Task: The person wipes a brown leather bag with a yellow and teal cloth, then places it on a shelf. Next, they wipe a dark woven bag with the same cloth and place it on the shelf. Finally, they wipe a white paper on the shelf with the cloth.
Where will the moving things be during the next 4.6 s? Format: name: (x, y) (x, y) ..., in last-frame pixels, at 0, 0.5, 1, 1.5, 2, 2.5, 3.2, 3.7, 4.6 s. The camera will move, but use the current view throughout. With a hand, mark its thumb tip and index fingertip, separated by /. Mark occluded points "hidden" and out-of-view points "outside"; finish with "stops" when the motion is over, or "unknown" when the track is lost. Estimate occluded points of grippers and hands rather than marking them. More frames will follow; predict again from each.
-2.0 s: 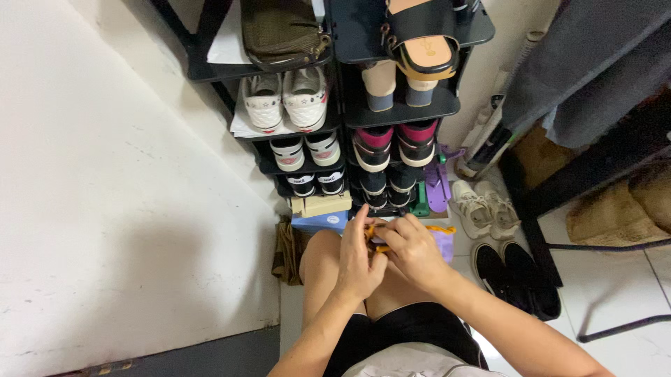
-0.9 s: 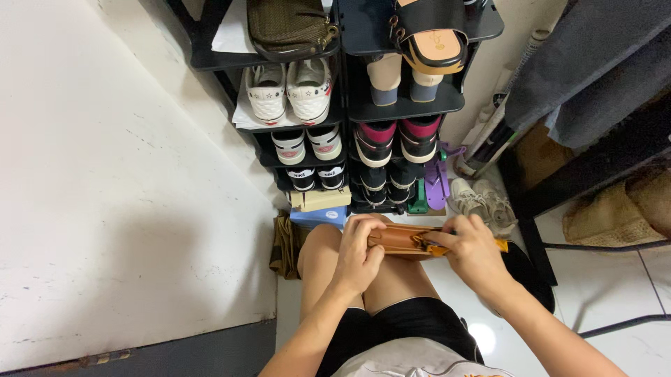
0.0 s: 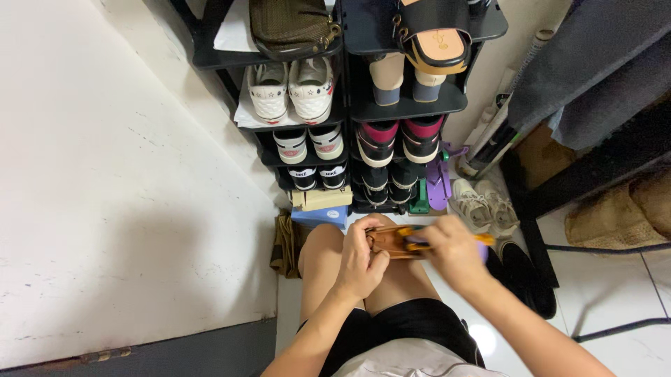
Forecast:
brown leather bag: (396, 242) (391, 239) (410, 240) (407, 243) (400, 253) (387, 249) (390, 249) (395, 247) (401, 256)
yellow and teal cloth: (421, 243) (412, 236) (468, 258) (462, 256) (484, 262) (405, 260) (474, 262) (483, 254) (461, 271)
left hand: (381, 251)/(374, 223) (384, 248)/(376, 221) (376, 246)/(379, 231) (374, 254)/(375, 233) (386, 270)/(382, 244) (378, 260)/(374, 242) (378, 256)/(380, 238) (377, 254)/(376, 235) (364, 258)/(365, 251)
right hand: (421, 247)/(420, 234) (415, 246)/(409, 234) (465, 233)/(462, 229) (463, 236)/(458, 226) (426, 267)/(426, 254) (399, 268)/(396, 257) (410, 256)/(406, 251) (422, 260)/(417, 253) (451, 267)/(451, 260)

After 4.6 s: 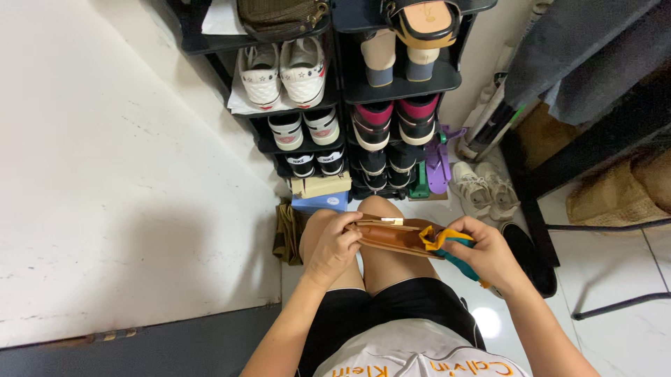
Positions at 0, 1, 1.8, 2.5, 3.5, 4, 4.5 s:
brown leather bag: (394, 237) (381, 221) (378, 227) (379, 213) (376, 213) (372, 217) (375, 206)
yellow and teal cloth: (455, 249) (426, 242) (385, 209) (413, 217) (404, 202) (389, 202) (424, 194)
left hand: (359, 241)/(358, 233) (387, 237)/(380, 217) (374, 207)/(382, 195) (373, 190)/(376, 188) (370, 191)/(378, 185) (368, 198)/(368, 193) (370, 209)/(370, 200)
right hand: (445, 246)/(445, 239) (422, 214)/(418, 205) (399, 222)/(389, 206) (413, 210)/(412, 198) (405, 210)/(410, 200) (398, 211)/(396, 199) (425, 194)/(422, 182)

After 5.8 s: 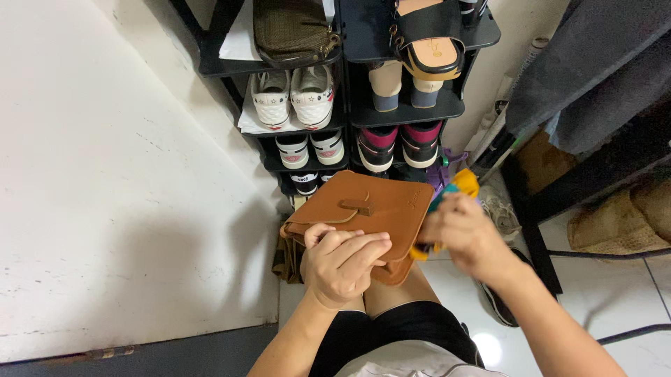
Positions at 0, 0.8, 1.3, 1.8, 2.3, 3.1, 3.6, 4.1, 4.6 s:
brown leather bag: (362, 215) (351, 209) (348, 210) (340, 208) (392, 227) (406, 249) (411, 241) (414, 255) (405, 245)
yellow and teal cloth: (447, 199) (436, 237) (457, 212) (423, 256) (415, 258) (437, 250) (447, 252) (435, 241) (419, 234)
left hand: (383, 248)/(386, 240) (378, 243)/(377, 233) (381, 245)/(379, 236) (364, 232)/(370, 223) (385, 225)/(379, 213) (396, 226)/(382, 225) (410, 230)/(396, 206) (422, 251)/(400, 207) (410, 250)/(389, 206)
right hand: (446, 241)/(420, 236) (416, 279)/(399, 267) (428, 228)/(410, 215) (432, 258)/(412, 245) (430, 220)/(418, 205) (427, 210)/(414, 213) (428, 220)/(424, 215) (426, 230)/(419, 216) (418, 241)/(420, 228)

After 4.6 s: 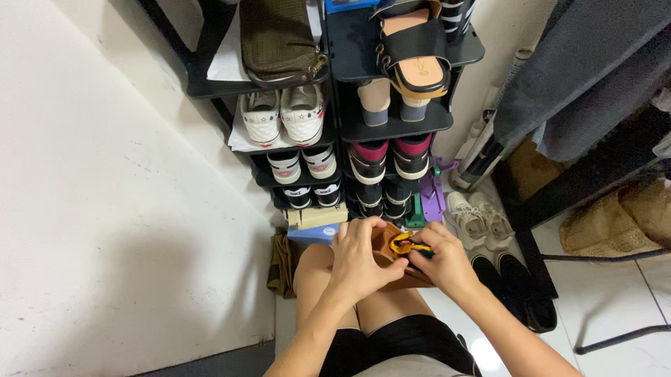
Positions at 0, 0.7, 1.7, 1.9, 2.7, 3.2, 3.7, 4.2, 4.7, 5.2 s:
brown leather bag: (396, 260) (392, 263) (389, 263) (391, 262) (400, 265) (386, 264) (370, 233) (363, 220) (364, 215) (361, 220)
yellow and teal cloth: (411, 247) (394, 240) (404, 259) (427, 270) (457, 265) (457, 274) (419, 260) (407, 263) (405, 259) (401, 264)
left hand: (402, 264)/(380, 222) (403, 273)/(378, 214) (395, 272)/(366, 216) (395, 271)/(369, 214) (399, 276)/(372, 237) (361, 275)/(363, 257) (356, 263)/(347, 272) (367, 283)/(348, 278) (362, 265)/(347, 271) (370, 264)/(338, 272)
right hand: (410, 255)/(411, 242) (401, 250)/(397, 233) (420, 269)/(399, 253) (432, 271)/(417, 256) (446, 232)/(431, 234) (448, 260)/(441, 247) (443, 266)/(420, 248) (395, 303)/(389, 293) (387, 296)/(380, 282) (390, 291)/(377, 274)

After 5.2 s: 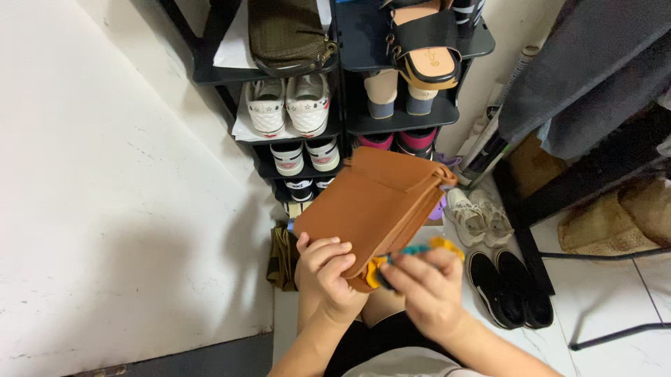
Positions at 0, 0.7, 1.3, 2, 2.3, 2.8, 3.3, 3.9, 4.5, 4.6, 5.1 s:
brown leather bag: (372, 209) (365, 219) (359, 223) (357, 205) (360, 209) (360, 221) (376, 231) (401, 218) (399, 227) (392, 230) (399, 228)
yellow and teal cloth: (411, 254) (426, 238) (431, 227) (380, 293) (447, 265) (434, 236) (448, 255) (468, 246) (429, 216) (407, 212) (418, 211)
left hand: (379, 254)/(348, 261) (370, 265)/(352, 273) (351, 267)/(343, 276) (361, 261)/(364, 271) (372, 267)/(369, 278) (372, 282)/(367, 297) (381, 274)/(379, 286) (362, 253)/(352, 196) (396, 264)/(371, 214) (400, 267)/(368, 209) (409, 289)/(385, 239)
right hand: (398, 281)/(387, 264) (440, 236)/(425, 220) (440, 238)/(425, 218) (394, 313)/(368, 297) (467, 266)/(446, 242) (446, 237)/(435, 218) (450, 236)/(440, 219) (458, 216)/(459, 203) (430, 211)/(430, 192) (414, 231)/(407, 204) (429, 220)/(417, 201)

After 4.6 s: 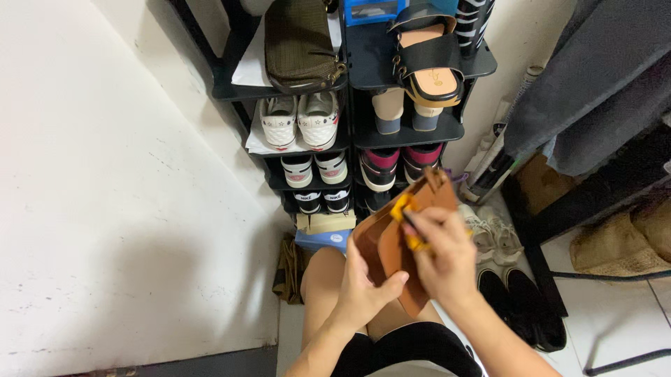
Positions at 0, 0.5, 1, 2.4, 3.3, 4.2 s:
brown leather bag: (396, 239) (404, 237) (407, 240) (391, 221) (394, 228) (381, 239)
yellow and teal cloth: (411, 222) (421, 220) (430, 219) (440, 264) (449, 270) (421, 233)
left hand: (405, 275)/(374, 219) (413, 296)/(390, 247) (416, 301)/(401, 256) (321, 243)/(348, 222) (364, 263)/(350, 241) (355, 269)/(340, 249)
right hand: (418, 240)/(411, 214) (432, 229)/(421, 211) (443, 229)/(432, 206) (408, 311)/(380, 289) (403, 273)/(391, 252) (433, 248)/(423, 223)

